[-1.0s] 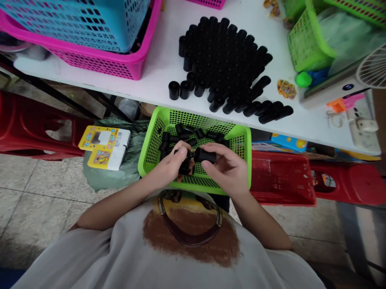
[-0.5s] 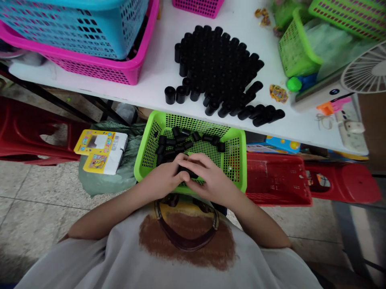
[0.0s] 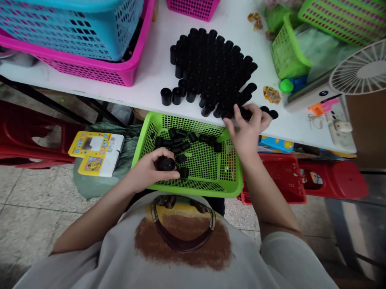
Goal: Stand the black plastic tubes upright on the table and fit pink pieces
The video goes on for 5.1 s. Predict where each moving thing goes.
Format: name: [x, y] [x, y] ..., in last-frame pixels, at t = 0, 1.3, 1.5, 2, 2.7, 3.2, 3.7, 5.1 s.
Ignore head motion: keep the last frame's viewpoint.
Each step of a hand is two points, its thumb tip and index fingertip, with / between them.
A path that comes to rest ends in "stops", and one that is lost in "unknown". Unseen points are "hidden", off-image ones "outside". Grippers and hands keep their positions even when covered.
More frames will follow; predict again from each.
handful of black plastic parts: [166, 164] [180, 174] [178, 170] [160, 152] [162, 148] [173, 150] hidden hidden
black plastic tube: hidden [192, 174] [190, 166] [196, 104] [195, 104] [195, 104] [195, 104] hidden
black plastic tube: hidden hidden hidden hidden [181, 149] [182, 147] [153, 96] hidden
left hand: [181, 176]/[169, 163] [183, 181]/[184, 174] [182, 176]/[184, 161] [165, 155]/[167, 145] [170, 158]/[158, 144] [181, 156]/[181, 139] [162, 108]/[146, 64] [207, 108]/[194, 61]
right hand: [227, 118]/[233, 106] [185, 181]/[186, 167] [188, 170]/[183, 160] [191, 114]/[191, 98] [181, 159]/[178, 145] [176, 156]/[174, 142] unknown

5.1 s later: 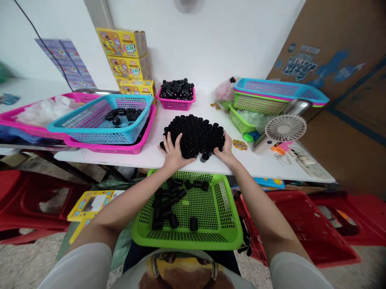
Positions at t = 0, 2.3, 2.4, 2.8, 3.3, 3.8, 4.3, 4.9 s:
handful of black plastic parts: hidden hidden hidden hidden [129, 116] [118, 103] [173, 188] [183, 199]
black plastic tube: hidden hidden hidden hidden [205, 185] [198, 183] [205, 192] [206, 202]
right hand: [212, 147]/[223, 131] [211, 151]/[212, 144] [211, 151]/[212, 144] [211, 151]/[211, 144] [228, 147]/[224, 146] [206, 191]/[195, 188] [201, 195]/[200, 189] [206, 206]/[216, 200]

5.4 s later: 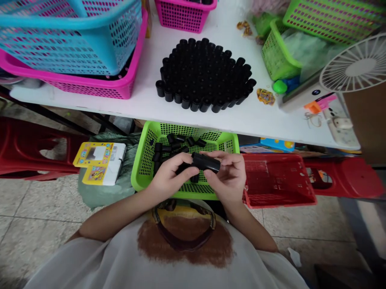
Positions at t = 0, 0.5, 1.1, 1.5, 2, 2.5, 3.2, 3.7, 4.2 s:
handful of black plastic parts: [185, 167] [171, 157] [175, 156] [174, 157] [170, 161] [155, 156] [164, 164] [166, 164] hidden
black plastic tube: [208, 163] [239, 116] stops
black plastic tube: [194, 178] [194, 178] [192, 177] [197, 162] [205, 141] [218, 116] stops
black plastic tube: hidden hidden hidden hidden hidden [189, 142] [187, 158] [188, 160] [167, 122]
left hand: [197, 166]/[189, 164] [181, 162]/[182, 150] [176, 165]/[176, 151] [179, 162]/[178, 149] [177, 164]/[181, 143] [166, 164]/[151, 147] [178, 173]/[171, 159] [182, 173]/[176, 158] [176, 131]/[167, 101]
right hand: [204, 171]/[219, 163] [229, 121]/[239, 116] [191, 183]/[188, 176] [194, 172]/[196, 158] [203, 146]/[202, 133] [187, 147]/[193, 144] [190, 162]/[187, 149] [189, 168]/[190, 155] [195, 159]/[194, 142]

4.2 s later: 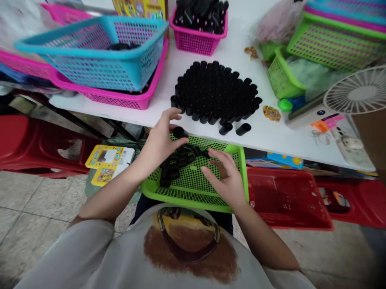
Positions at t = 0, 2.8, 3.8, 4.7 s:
black plastic tube: [179, 132] [181, 119] stops
handful of black plastic parts: hidden outside [153, 152] hidden
left hand: [186, 141]/[181, 114] outside [158, 143]/[149, 136] unknown
right hand: [203, 168]/[203, 152] [225, 168]/[223, 168] [183, 176]/[181, 161] [187, 180]/[187, 165]

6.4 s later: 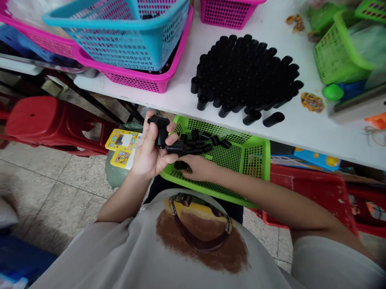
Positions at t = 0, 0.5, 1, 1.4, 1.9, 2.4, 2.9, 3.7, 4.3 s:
handful of black plastic parts: [164, 134] [181, 142] [164, 134] [166, 137] [175, 137] [178, 143] [189, 152] [163, 137] [174, 139]
black plastic tube: [182, 166] [210, 161] [203, 147] [216, 108] stops
black plastic tube: hidden hidden hidden hidden hidden [206, 144] [197, 151] [239, 114] [239, 114]
black plastic tube: hidden hidden hidden hidden hidden hidden hidden [192, 146] [202, 144]
left hand: [155, 121]/[161, 112] [174, 120]/[178, 117] [174, 136]/[163, 130] [164, 133]/[167, 121] [178, 142]/[176, 130] [191, 150]/[185, 136] [201, 162]/[199, 127] [177, 146]/[171, 132] [182, 148]/[177, 131]
right hand: [183, 171]/[177, 164] [207, 173]/[216, 159] [204, 152]/[196, 134] [214, 113]/[211, 102] [181, 158]/[177, 158] [202, 154]/[200, 139] [195, 158]/[184, 145] [197, 149]/[191, 141] [198, 153]/[199, 135]

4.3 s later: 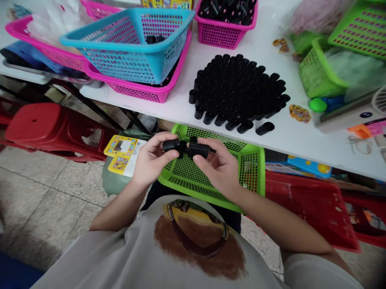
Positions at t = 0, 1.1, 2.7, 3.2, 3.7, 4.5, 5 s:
handful of black plastic parts: [172, 145] [192, 147] hidden hidden hidden hidden hidden
handful of black plastic parts: hidden hidden [150, 36] [156, 88] [163, 155] [193, 163] [194, 169]
black plastic tube: hidden hidden hidden hidden [189, 153] [217, 171] [217, 168]
left hand: [180, 154]/[175, 138] [204, 149]/[203, 131] [170, 56]/[166, 51] unknown
right hand: [194, 159]/[195, 143] [197, 167]/[199, 142] [198, 188]/[190, 180] [198, 163]/[194, 160] [184, 159]/[180, 153] [212, 180]/[207, 161] [219, 171]/[211, 163]

